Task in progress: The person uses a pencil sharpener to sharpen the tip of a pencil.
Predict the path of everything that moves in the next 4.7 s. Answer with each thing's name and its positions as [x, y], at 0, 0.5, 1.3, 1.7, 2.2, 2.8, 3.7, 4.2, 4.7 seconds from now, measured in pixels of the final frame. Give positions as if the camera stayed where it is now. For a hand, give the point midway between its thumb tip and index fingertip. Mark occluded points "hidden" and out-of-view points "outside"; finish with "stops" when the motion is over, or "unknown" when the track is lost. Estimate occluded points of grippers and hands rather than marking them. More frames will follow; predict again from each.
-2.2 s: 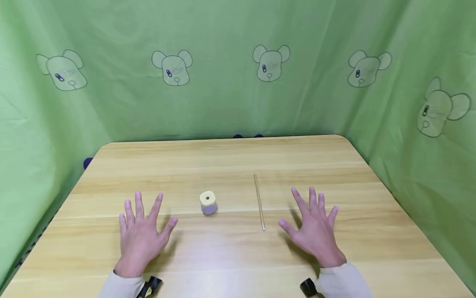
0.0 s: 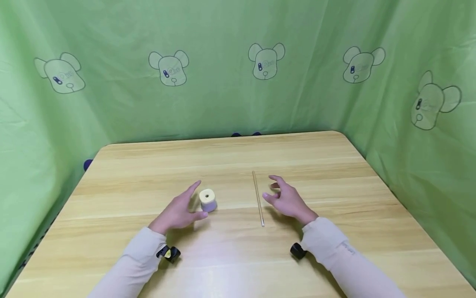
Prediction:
left hand: [216, 197] [220, 196] [224, 194] [225, 195] [225, 195] [224, 199] stops
right hand: [278, 185] [271, 186] [266, 189] [265, 195] [266, 197] [269, 195] [272, 200] [275, 195] [274, 191]

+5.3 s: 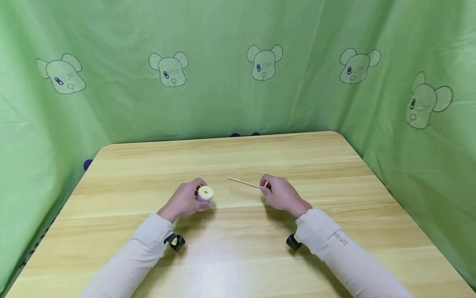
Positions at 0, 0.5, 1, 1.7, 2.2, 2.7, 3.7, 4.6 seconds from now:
wooden pencil: [256, 186] [252, 189] [248, 190] [245, 193] [244, 194] [243, 194] [239, 193] [238, 196]
left hand: [221, 196] [222, 197] [223, 197] [225, 195] [227, 197] [229, 198] stops
right hand: [272, 188] [268, 188] [265, 188] [263, 190] [263, 191] [262, 192] [258, 194] [256, 195]

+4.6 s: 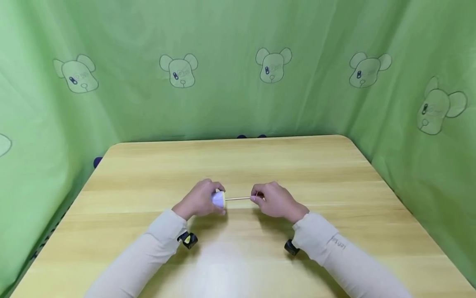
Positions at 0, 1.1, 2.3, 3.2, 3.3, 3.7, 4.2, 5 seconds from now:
purple and yellow pencil sharpener: [216, 199] [215, 192] [212, 188] [211, 190] [211, 188] [214, 188] stops
wooden pencil: [244, 198] [245, 191] [244, 186] [243, 188] [243, 187] [245, 187] stops
left hand: [237, 201] [236, 194] [233, 187] [232, 187] [232, 187] [235, 189] stops
right hand: [263, 197] [266, 192] [270, 185] stops

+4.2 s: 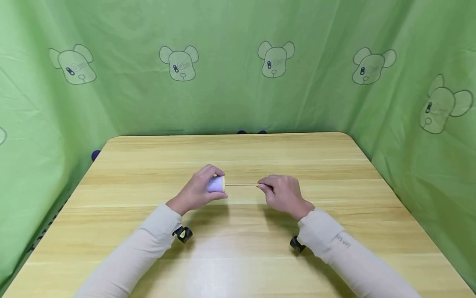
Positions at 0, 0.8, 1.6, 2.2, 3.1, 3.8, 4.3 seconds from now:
wooden pencil: [247, 185] [248, 183] [248, 181] [250, 179] [247, 179] [246, 181] [246, 175]
right hand: [269, 184] [271, 182] [272, 176] [273, 175] [270, 178] [265, 184] [269, 173]

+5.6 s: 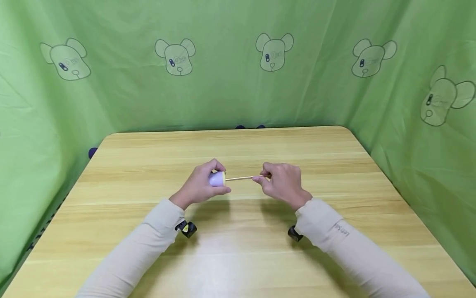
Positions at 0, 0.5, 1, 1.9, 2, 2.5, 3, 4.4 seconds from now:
right hand: [269, 178] [269, 180] [266, 178] [272, 172] [271, 171] [272, 172] [273, 173] [273, 168]

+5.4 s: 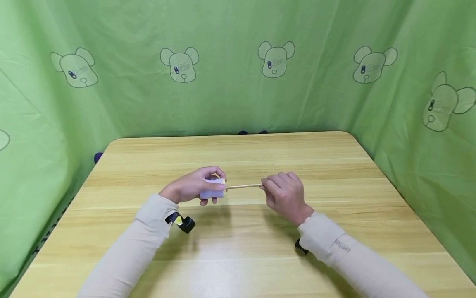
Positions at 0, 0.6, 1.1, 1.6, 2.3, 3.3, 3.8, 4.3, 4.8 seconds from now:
purple and yellow pencil sharpener: [213, 188] [217, 188] [221, 193] [213, 187] stops
left hand: [237, 184] [238, 190] [243, 193] [235, 188] stops
right hand: [273, 181] [273, 186] [278, 189] [269, 183] stops

